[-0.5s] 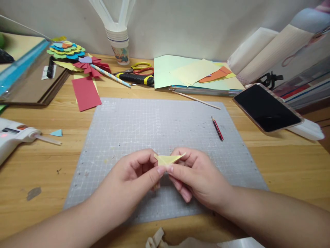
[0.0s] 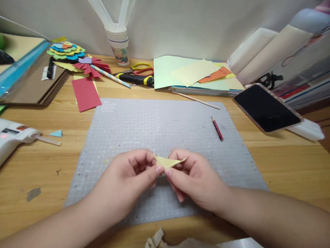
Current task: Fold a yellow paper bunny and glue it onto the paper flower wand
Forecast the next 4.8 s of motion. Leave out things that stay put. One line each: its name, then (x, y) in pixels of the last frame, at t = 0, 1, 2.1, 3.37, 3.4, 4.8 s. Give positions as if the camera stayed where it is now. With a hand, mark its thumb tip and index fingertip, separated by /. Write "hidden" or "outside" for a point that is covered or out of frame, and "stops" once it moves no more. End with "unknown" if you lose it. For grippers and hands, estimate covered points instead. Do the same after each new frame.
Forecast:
yellow folded paper bunny: (167, 163) (165, 163) (159, 159) (161, 162) (161, 162) (162, 164)
left hand: (165, 167)/(159, 175) (174, 167)/(160, 174) (161, 160)/(148, 175) (164, 165)/(156, 175) (164, 164)/(156, 175) (168, 175)/(156, 177)
right hand: (160, 174)/(172, 177) (157, 175)/(168, 181) (178, 167)/(171, 165) (164, 172)/(162, 175) (164, 171)/(162, 174) (162, 163)/(169, 162)

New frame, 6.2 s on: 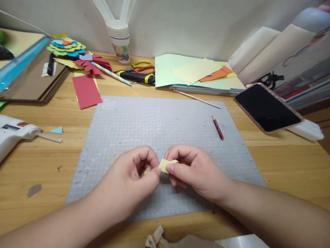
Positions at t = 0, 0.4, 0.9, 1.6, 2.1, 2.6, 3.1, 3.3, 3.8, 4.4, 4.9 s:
yellow folded paper bunny: (165, 165) (167, 171) (165, 172) (168, 172) (168, 166) (166, 168) (162, 164) (162, 169) (166, 180) (160, 165) (161, 163)
left hand: (166, 168)/(156, 174) (167, 170)/(157, 188) (170, 172)/(164, 189) (167, 170)/(155, 183) (171, 172)/(163, 190) (168, 173)/(148, 191) (163, 161)/(157, 173) (165, 166)/(156, 175) (169, 172)/(160, 182) (162, 161)/(153, 171) (162, 155)/(152, 176)
right hand: (159, 170)/(169, 171) (161, 176)/(170, 177) (160, 175)/(171, 180) (163, 171)/(170, 175) (162, 174)/(172, 177) (159, 178)/(170, 171) (158, 170)/(168, 179) (156, 181)/(175, 184) (161, 175)/(173, 190) (161, 171)/(169, 176) (172, 166)/(163, 167)

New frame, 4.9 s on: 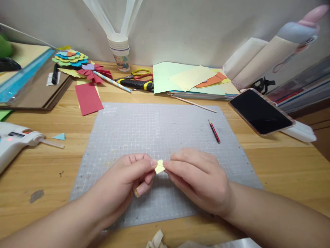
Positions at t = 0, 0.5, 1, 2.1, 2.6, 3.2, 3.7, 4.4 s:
yellow folded paper bunny: (160, 167) (160, 159) (161, 163) (164, 176) (164, 176) (162, 159) (160, 163) (160, 166)
left hand: (161, 159)/(151, 179) (162, 160)/(156, 166) (163, 161)/(159, 166) (166, 173)/(152, 179) (166, 170)/(154, 177) (159, 162)/(158, 151) (165, 164)/(155, 171) (164, 167)/(156, 174)
right hand: (170, 169)/(162, 170) (161, 165)/(170, 168) (156, 173)/(166, 177) (154, 194)/(172, 185) (157, 192)/(173, 185) (168, 166)/(171, 173) (162, 165)/(160, 178) (158, 172)/(165, 181)

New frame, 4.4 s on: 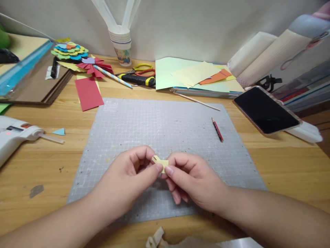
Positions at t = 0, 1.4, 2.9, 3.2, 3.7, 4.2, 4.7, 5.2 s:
yellow folded paper bunny: (162, 164) (164, 169) (169, 174) (163, 163) (172, 186) (165, 168) (168, 162) (173, 171)
left hand: (167, 165)/(158, 171) (164, 166)/(156, 173) (169, 173)/(162, 182) (162, 161)/(157, 169) (168, 176)/(175, 178) (165, 165)/(159, 172) (168, 163)/(161, 169) (168, 172)/(166, 177)
right hand: (159, 170)/(166, 179) (164, 175)/(175, 179) (175, 180)/(183, 184) (168, 170)/(174, 174) (174, 185)/(169, 186) (160, 172)/(164, 174) (161, 168)/(170, 167) (171, 173)/(173, 176)

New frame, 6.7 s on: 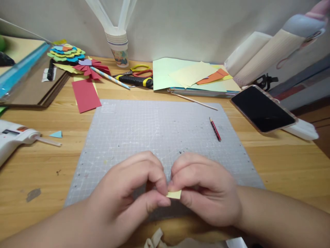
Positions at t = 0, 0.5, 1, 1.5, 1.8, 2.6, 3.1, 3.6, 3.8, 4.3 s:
yellow folded paper bunny: (174, 195) (170, 170) (167, 167) (170, 166) (169, 168) (167, 175) (165, 174) (165, 171) (164, 166) (162, 164)
left hand: (167, 194)/(165, 202) (171, 171)/(162, 179) (170, 168)/(161, 177) (159, 165)/(162, 169) (156, 165)/(162, 169) (154, 175)/(155, 183) (163, 178)/(157, 186) (167, 167)/(158, 178) (166, 169)/(156, 176) (165, 168)/(149, 175)
right hand: (174, 195)/(170, 199) (163, 174)/(170, 176) (159, 176)/(168, 173) (166, 168)/(170, 174) (165, 169)/(168, 175) (160, 178)/(167, 181) (159, 179)/(171, 183) (159, 173)/(169, 175) (158, 172)/(167, 170) (161, 165)/(165, 171)

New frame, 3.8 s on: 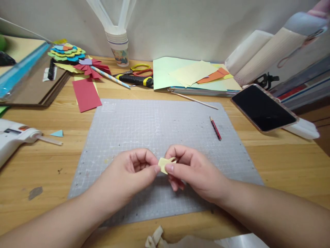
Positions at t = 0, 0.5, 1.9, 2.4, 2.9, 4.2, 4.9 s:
yellow folded paper bunny: (164, 165) (162, 162) (165, 160) (158, 163) (166, 186) (162, 165) (162, 168)
left hand: (166, 168)/(156, 174) (165, 166)/(149, 173) (168, 163)/(159, 168) (167, 164)/(160, 168) (149, 183)/(174, 187) (162, 161)/(156, 167) (163, 163)/(157, 169)
right hand: (158, 171)/(167, 169) (161, 164)/(165, 170) (158, 173)/(169, 170) (159, 170)/(168, 169) (176, 183)/(170, 184) (161, 162)/(167, 169) (158, 171)/(168, 172)

